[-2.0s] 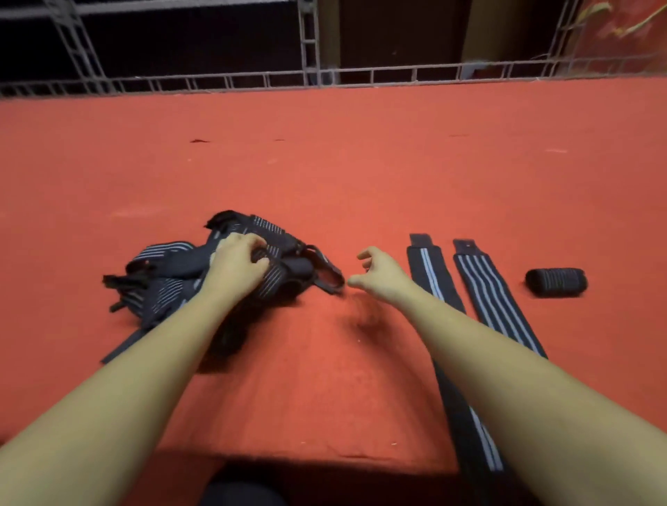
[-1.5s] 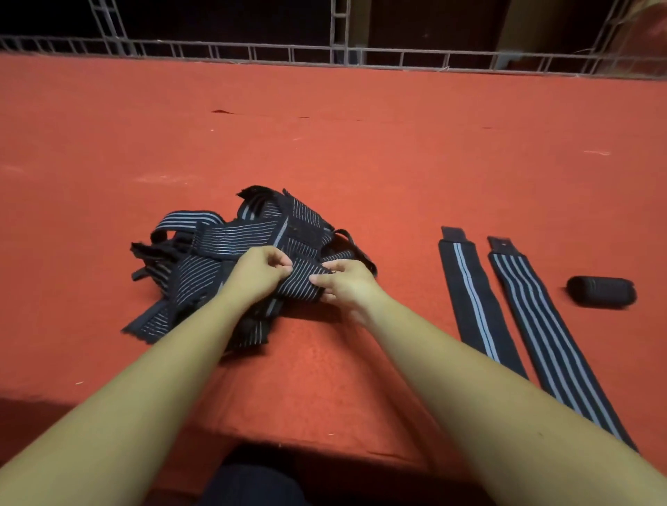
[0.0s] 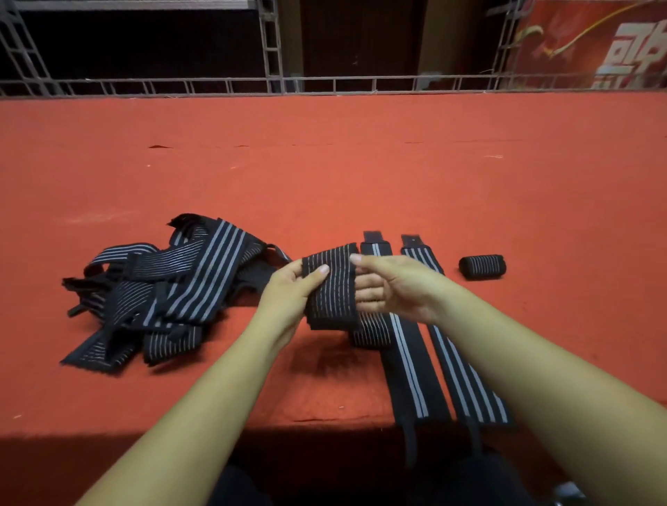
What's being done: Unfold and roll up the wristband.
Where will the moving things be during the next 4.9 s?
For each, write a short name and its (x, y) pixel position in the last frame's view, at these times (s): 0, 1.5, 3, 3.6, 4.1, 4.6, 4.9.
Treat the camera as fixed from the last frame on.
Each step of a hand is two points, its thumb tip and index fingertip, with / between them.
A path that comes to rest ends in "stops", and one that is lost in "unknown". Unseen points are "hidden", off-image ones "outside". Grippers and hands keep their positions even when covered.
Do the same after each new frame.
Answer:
black wristband with thin pinstripes: (331, 290) (359, 316) (338, 329) (335, 335) (336, 336) stops
left hand: (326, 272)/(331, 266) (359, 299)/(362, 281) (330, 353)/(322, 328) (324, 348)/(320, 324) (322, 345)/(324, 335) (331, 360)/(331, 350) (336, 372)/(336, 360)
right hand: (347, 265)/(342, 277) (356, 288)/(362, 291) (381, 239)/(388, 239) (354, 252)/(360, 253) (351, 270)/(355, 259) (341, 326)/(341, 304) (341, 326)/(342, 304)

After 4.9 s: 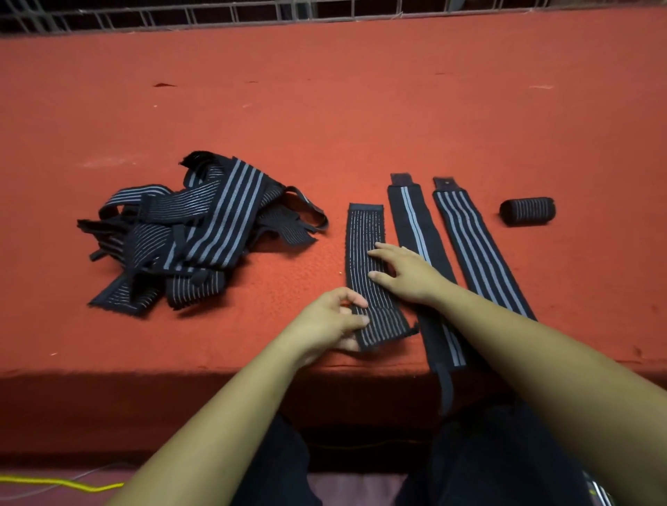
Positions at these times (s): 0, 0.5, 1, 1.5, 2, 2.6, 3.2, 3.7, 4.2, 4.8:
black wristband with thin pinstripes: (370, 284) (380, 246) stops
black wristband with double center stripe: (310, 207) (310, 207) (306, 194) (349, 168) (376, 147) (373, 188) (431, 228) (458, 232) (448, 245) (446, 248)
left hand: (367, 319)/(367, 307) (291, 258)/(286, 229) (291, 254)/(283, 230) (289, 255)/(281, 232) (339, 200)/(315, 151) (386, 130)/(394, 129) (393, 301)/(394, 291) (442, 281)/(455, 262) (431, 292)/(435, 275) (439, 308)/(428, 262)
right hand: (370, 273)/(370, 250) (342, 249)/(353, 223) (323, 209)/(328, 216) (394, 154)/(390, 157) (407, 125)/(415, 125) (399, 142)/(397, 125) (482, 126)/(488, 110) (473, 135)/(471, 120) (474, 161)/(469, 145) (459, 175)/(461, 160)

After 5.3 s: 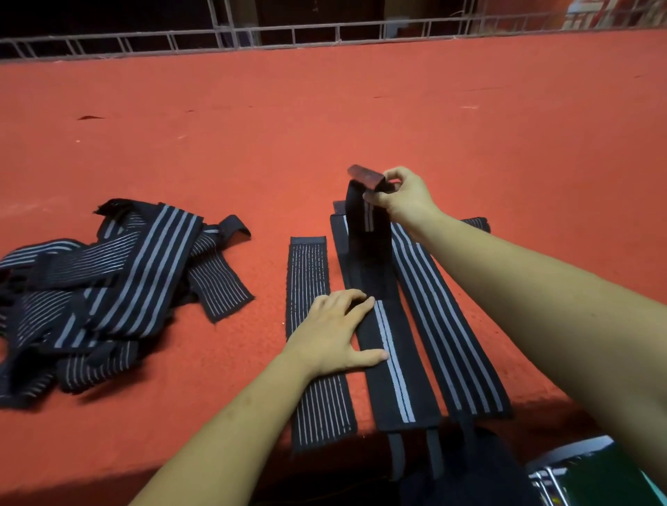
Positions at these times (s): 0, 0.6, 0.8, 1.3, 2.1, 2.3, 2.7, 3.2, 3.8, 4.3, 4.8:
black wristband with double center stripe: (377, 287) (373, 301) (371, 296) (365, 272) (383, 339) (384, 338) (387, 345) (376, 346) (368, 346) (390, 321) (396, 337)
black wristband with double center stripe: (340, 230) hidden hidden hidden (405, 417) (408, 416) (409, 418) (408, 419) (409, 421) (408, 407) (410, 413)
left hand: (386, 349)/(370, 293) (384, 349)/(377, 299) (385, 351)/(377, 303) (383, 344)/(378, 301) (344, 297)/(364, 286) (343, 288)/(366, 288) (353, 289)/(366, 289) (333, 256)/(362, 267) (347, 254)/(379, 260) (378, 282)/(381, 254) (388, 302)/(398, 294)
right hand: (367, 199)/(378, 186) (352, 211)/(359, 216) (350, 218)/(357, 219) (350, 169)/(354, 166) (381, 290)/(384, 295) (384, 292)/(387, 301) (390, 302)/(395, 314) (373, 302)/(383, 304) (372, 305)/(367, 309) (400, 283)/(387, 257) (402, 296)/(404, 285)

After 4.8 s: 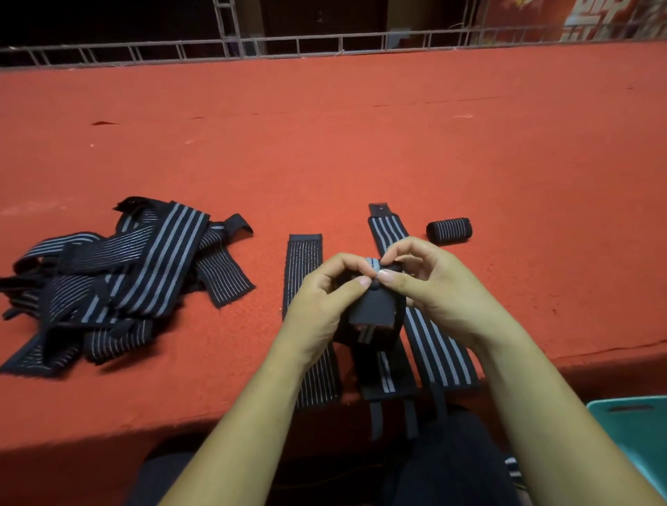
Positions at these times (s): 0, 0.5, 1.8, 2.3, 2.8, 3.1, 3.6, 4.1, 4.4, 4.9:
black wristband with double center stripe: (373, 308) (388, 290) (376, 283) (376, 272) (379, 278) (377, 277) (379, 275) (375, 275) (373, 277) (380, 287)
black wristband with double center stripe: (384, 372) (385, 372) (385, 373) (387, 389) hidden hidden hidden hidden hidden hidden
left hand: (367, 279)/(374, 271) (380, 276)/(382, 268) (368, 254)/(374, 244) (359, 272)/(361, 228) (376, 255)/(374, 249) (369, 274)/(366, 244) (362, 280)/(361, 230) (368, 280)/(369, 263) (357, 296)/(336, 238) (349, 291)/(363, 260)
right hand: (378, 274)/(381, 266) (401, 261)/(392, 231) (381, 273)/(394, 262) (376, 268)/(395, 212) (375, 281)/(393, 253) (390, 248)/(389, 232) (385, 282)/(392, 232) (399, 249)/(394, 231) (380, 277)/(400, 222) (387, 305)/(393, 257)

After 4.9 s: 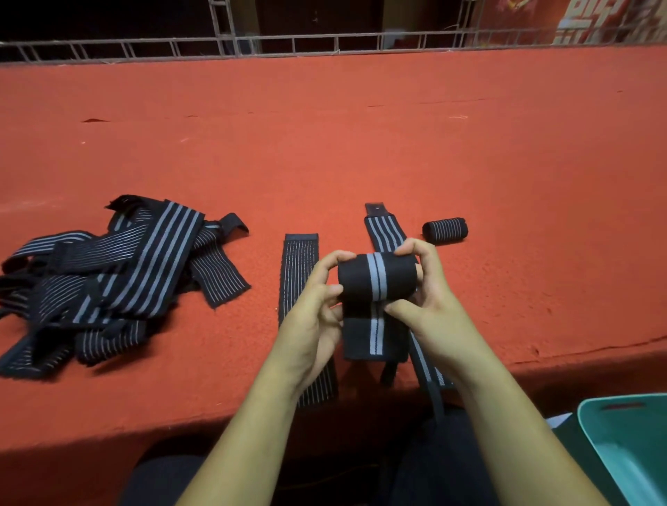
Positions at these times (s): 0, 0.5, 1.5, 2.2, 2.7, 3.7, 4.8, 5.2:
black wristband with double center stripe: (377, 287) (379, 286) (465, 250) (459, 244) stops
black pinstriped wristband with velcro patch: (220, 276) (220, 276) (220, 276) (220, 276) (220, 276) (220, 265) (276, 268) (281, 269)
black wristband with wide gray stripes: (158, 260) (158, 260) (158, 260) (158, 260) (158, 260) (158, 260) (192, 275) (184, 333)
left hand: (346, 292)/(360, 260) (363, 296)/(363, 282) (461, 260)/(447, 241) (436, 247)/(423, 237) (234, 257)/(235, 251) (192, 302)/(169, 268) (272, 273)/(262, 274) (243, 294)/(229, 293)
right hand: (384, 305)/(390, 257) (397, 262)/(381, 253) (478, 254)/(477, 249) (475, 252)/(487, 242) (329, 260)/(329, 246) (245, 278)/(247, 278) (292, 301)/(299, 274) (311, 249)/(310, 256)

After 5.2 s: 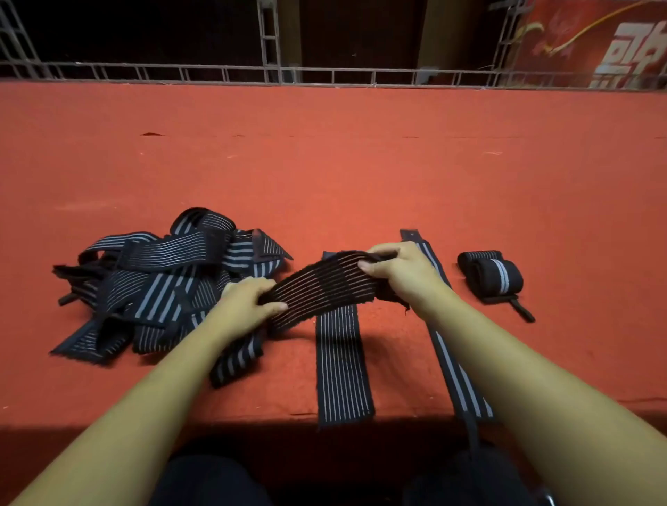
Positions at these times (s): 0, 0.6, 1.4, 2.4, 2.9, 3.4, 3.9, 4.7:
black pinstriped wristband with velcro patch: (328, 284) (300, 298) (340, 280) (338, 297) (359, 289) (367, 297) (347, 305) (338, 319)
black wristband with wide gray stripes: (240, 334) (248, 340) (272, 301) stops
left hand: (287, 305)/(274, 302) (294, 288)/(286, 288) (297, 262)/(297, 272) (332, 237)/(332, 249) (361, 298)/(360, 274) (351, 365)/(356, 343) (344, 383)/(328, 365) (345, 375)/(339, 327)
right hand: (360, 268)/(360, 274) (289, 312)/(301, 294) (344, 256)/(348, 266) (344, 251)/(348, 258) (385, 229)/(401, 222) (396, 208)/(398, 207) (369, 221)/(370, 221) (351, 236)/(351, 241)

